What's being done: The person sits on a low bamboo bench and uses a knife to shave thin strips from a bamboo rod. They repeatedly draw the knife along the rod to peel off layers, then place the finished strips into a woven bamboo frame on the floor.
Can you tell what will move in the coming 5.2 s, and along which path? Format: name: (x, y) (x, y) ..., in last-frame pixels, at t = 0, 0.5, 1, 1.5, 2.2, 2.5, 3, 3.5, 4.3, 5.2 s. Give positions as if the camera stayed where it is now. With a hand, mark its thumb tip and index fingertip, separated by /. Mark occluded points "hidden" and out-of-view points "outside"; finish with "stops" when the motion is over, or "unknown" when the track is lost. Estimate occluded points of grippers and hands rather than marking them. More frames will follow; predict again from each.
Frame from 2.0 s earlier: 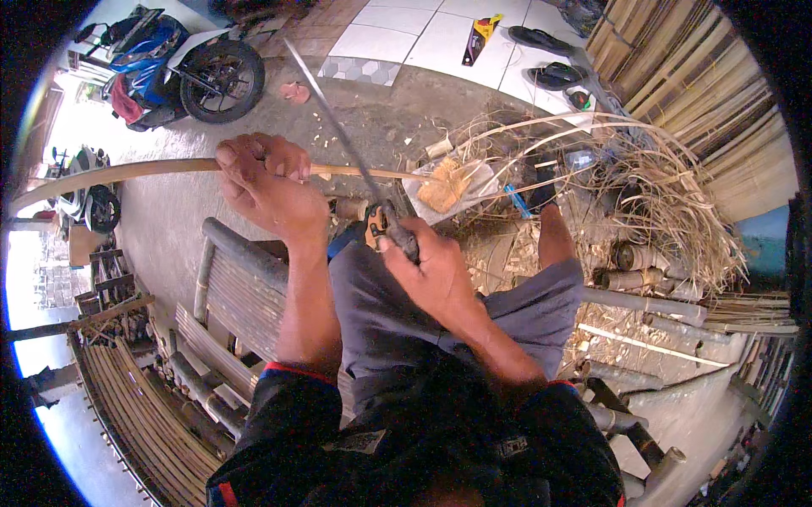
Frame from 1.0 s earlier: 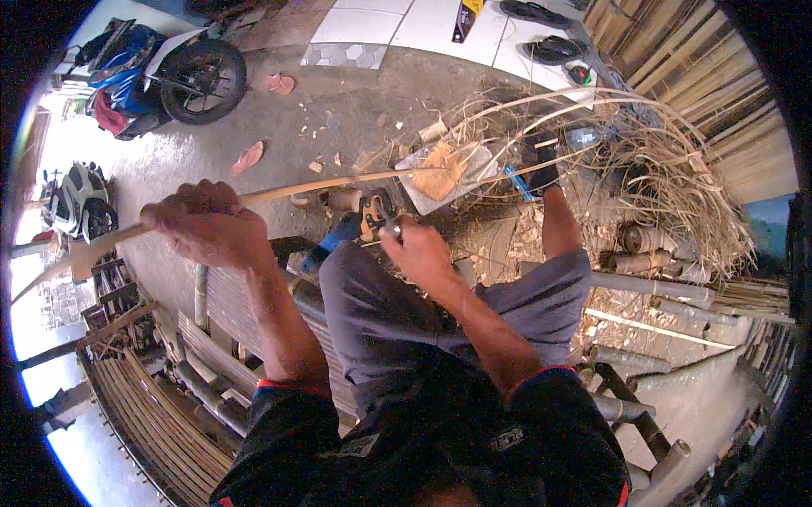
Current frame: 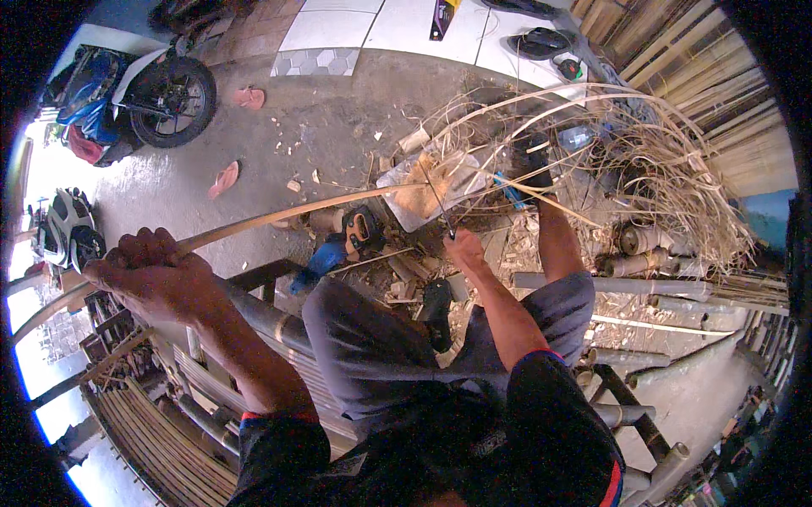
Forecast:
long knife with dark handle: (438, 202) (428, 229) (522, 191) (513, 205) (450, 278) (416, 282) (352, 346) (387, 269) (424, 227) (402, 245)
long bamboo strip: (184, 246) (255, 211) (492, 245) (480, 299) (143, 370) (117, 454) (158, 433) (163, 338) (175, 220) (137, 263)
left hand: (86, 267)/(131, 268) (103, 318)/(121, 300) (252, 262)/(273, 265) (458, 326)/(441, 303) (90, 401)/(126, 319) unknown
right hand: (443, 239)/(452, 238) (421, 254)/(435, 274) (502, 241)/(473, 271) (478, 340)/(491, 288) (459, 337)/(471, 331) (433, 343)/(448, 334) (342, 361)/(360, 336) (385, 294)/(401, 284) (416, 240)/(430, 239) (402, 271)/(417, 265)

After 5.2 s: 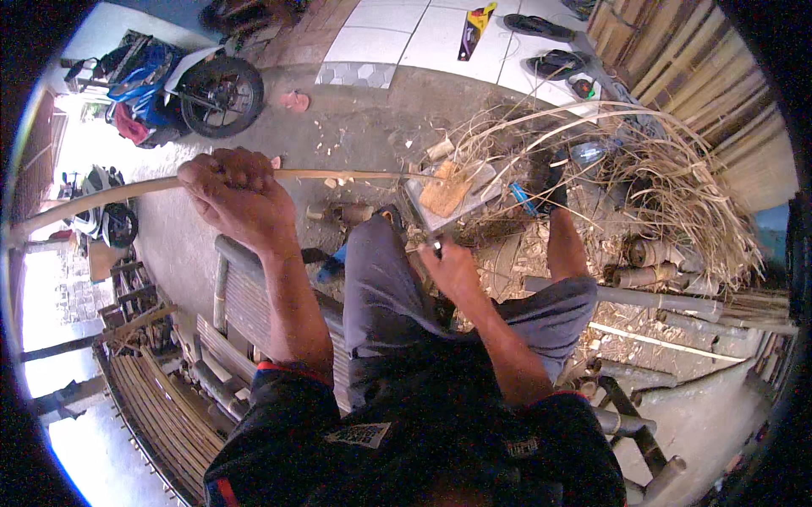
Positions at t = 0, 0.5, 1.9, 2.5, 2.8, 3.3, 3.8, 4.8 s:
long knife with dark handle: (425, 228) (397, 251) (462, 203) (439, 202) (403, 198) (423, 139) (390, 147) (394, 247)
long bamboo strip: (228, 177) (234, 230) (261, 163) (173, 186) (191, 193) (243, 176) (258, 181) (247, 212)
left hand: (174, 177)/(220, 174) (189, 230)/(230, 223) (155, 155)/(185, 166) (133, 164)/(164, 160) (155, 156)/(208, 171) (235, 117)/(281, 105) (290, 121)/(295, 101) (226, 171)/(216, 157)
right hand: (423, 249)/(437, 248) (388, 260)/(406, 250) (459, 238)/(469, 241) (440, 243)/(454, 242) (410, 258)/(427, 252) (414, 264)/(425, 244) (407, 242)/(429, 235) (383, 247)/(404, 236)

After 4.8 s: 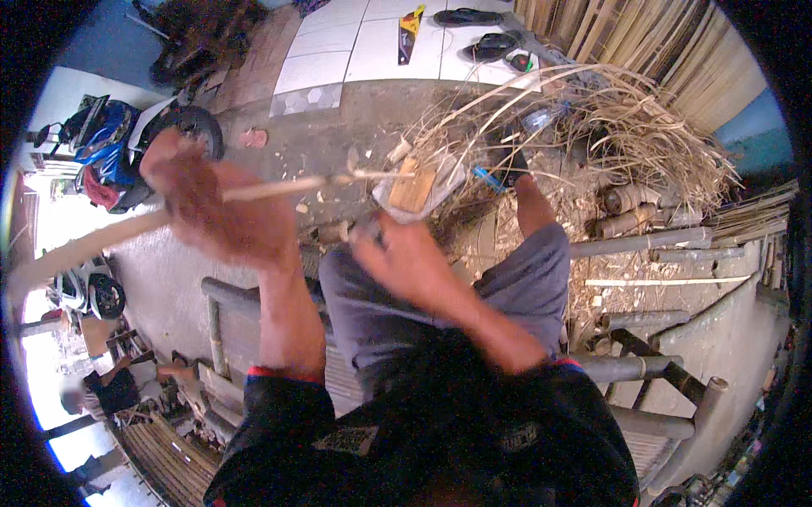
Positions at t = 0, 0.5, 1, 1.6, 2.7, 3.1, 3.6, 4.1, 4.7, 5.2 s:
long knife with dark handle: (370, 231) (367, 179) (367, 167) (377, 175) (402, 186) (406, 173) (403, 201) (430, 214) (380, 200) (386, 204)
long bamboo strip: (226, 196) (198, 205) (226, 169) (228, 158) (225, 180) (226, 172) (235, 171) (233, 150) (235, 179) (242, 180)
left hand: (204, 161)/(195, 147) (177, 150)/(170, 153) (210, 122)/(201, 127) (202, 110)/(190, 123) (168, 137)/(160, 154) (163, 134)/(150, 152) (180, 121)/(168, 134) (198, 105)/(190, 132) (170, 199)/(220, 193) (158, 193)/(203, 195)
right hand: (359, 230)/(378, 219) (379, 210)/(396, 213) (381, 200)/(395, 200) (393, 199)/(404, 200) (403, 205)/(410, 202) (409, 211)/(420, 208) (411, 213)/(422, 210) (447, 245)/(454, 240) (374, 228)/(387, 224) (400, 225)/(412, 220)

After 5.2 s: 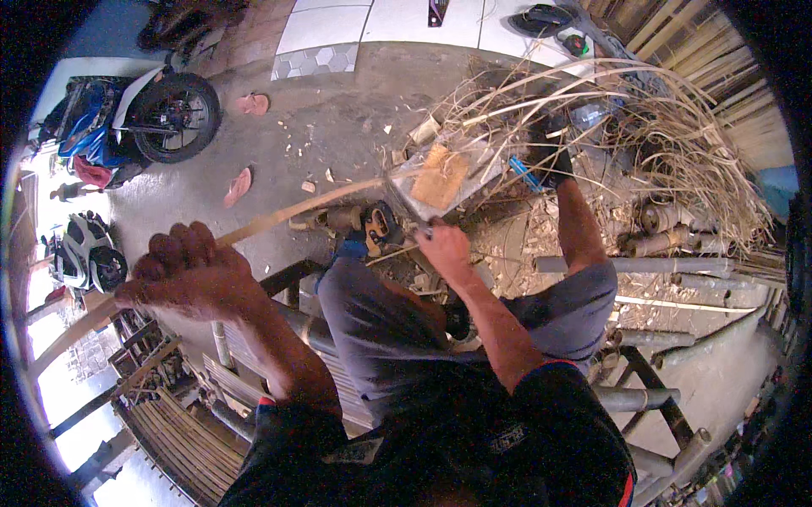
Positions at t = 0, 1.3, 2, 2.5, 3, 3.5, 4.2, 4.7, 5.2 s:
long knife with dark handle: (406, 207) (408, 224) (459, 191) (462, 197) (480, 206) (611, 231) (682, 291) (715, 325) (667, 245)
long bamboo strip: (216, 245) (215, 264) (225, 207) (226, 220) (203, 245) (392, 264) (523, 316) (490, 258) (549, 289)
left hand: (113, 300)/(169, 278) (147, 295)/(199, 277) (109, 248)/(170, 251) (131, 259)/(181, 244) (74, 344)/(95, 344) (206, 250)/(218, 235) (494, 305)/(474, 292) (487, 273)/(468, 256) (552, 306)/(568, 273)
right hand: (422, 233)/(435, 227) (406, 254)/(423, 246) (458, 232)/(465, 227) (470, 238)/(478, 234) (478, 238)/(483, 243) (579, 280)/(552, 272) (639, 339)/(614, 315) (661, 355)/(675, 344) (643, 290)/(654, 293)

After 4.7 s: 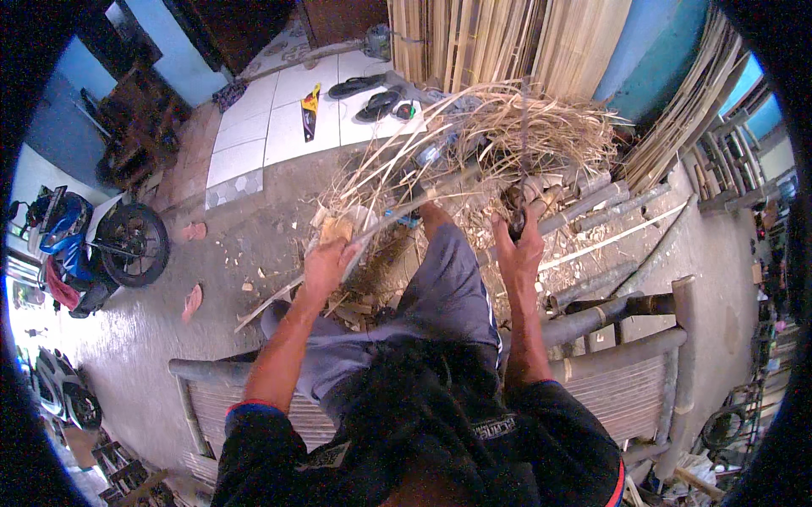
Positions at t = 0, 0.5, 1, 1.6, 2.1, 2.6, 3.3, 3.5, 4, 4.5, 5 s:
long knife with dark handle: (523, 165) (472, 168) (435, 193) (384, 237) (332, 269) (248, 260) (242, 283) (235, 265) (252, 302) (259, 272) (243, 257)
long bamboo strip: (355, 237) (374, 211) (355, 237) (89, 182) (117, 238) (100, 267) (150, 289) (146, 279) (140, 294) (143, 287) (168, 261)
left hand: (356, 246)/(343, 244) (380, 218)/(383, 199) (363, 236)/(363, 221) unknown
right hand: (504, 215)/(513, 204) (481, 208)/(493, 205) (474, 228)/(488, 226) (403, 279)/(409, 281) (354, 301)/(364, 294) (288, 302)/(296, 289) (245, 299)/(256, 288) (250, 291)/(262, 283) (252, 299)/(264, 292) (260, 283)/(273, 279) (272, 279)/(284, 272)

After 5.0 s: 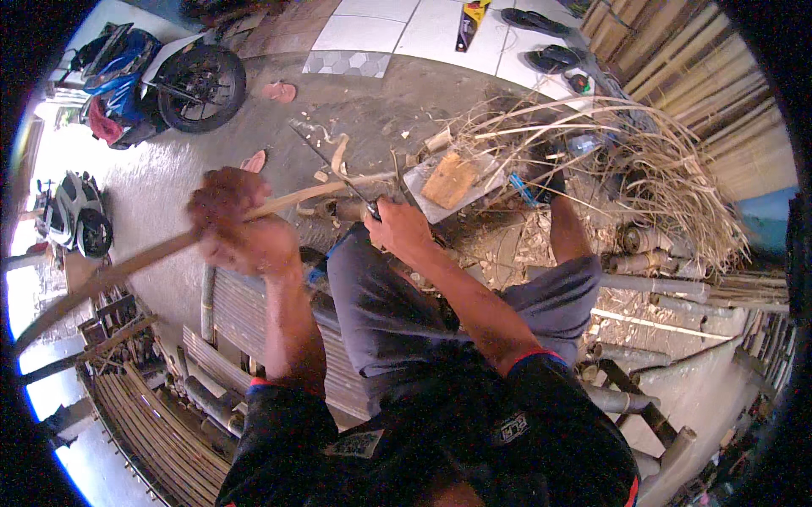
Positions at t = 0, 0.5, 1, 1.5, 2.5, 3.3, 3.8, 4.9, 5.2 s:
long knife with dark handle: (340, 175) (472, 137) (507, 112) (470, 111) (442, 168) (399, 211) (422, 161) (442, 157) (380, 150)
long bamboo strip: (235, 218) (502, 69) (564, 36) outside (265, 80) (310, 166) (304, 148) (399, 74) (401, 71)
left hand: (182, 214)/(218, 199) outside/(518, 13) outside outside (165, 70)/(203, 61) (273, 148)/(282, 124) (260, 123)/(273, 109) (359, 9)/(356, 55) (380, 11)/(351, 46)
right hand: (369, 219)/(387, 214) (479, 171)/(495, 170) (518, 144)/(532, 144) (495, 150)/(510, 148) (440, 194)/(449, 206) (404, 220)/(420, 219) (427, 202)/(438, 203) (438, 190)/(450, 189) (427, 190)/(439, 188)

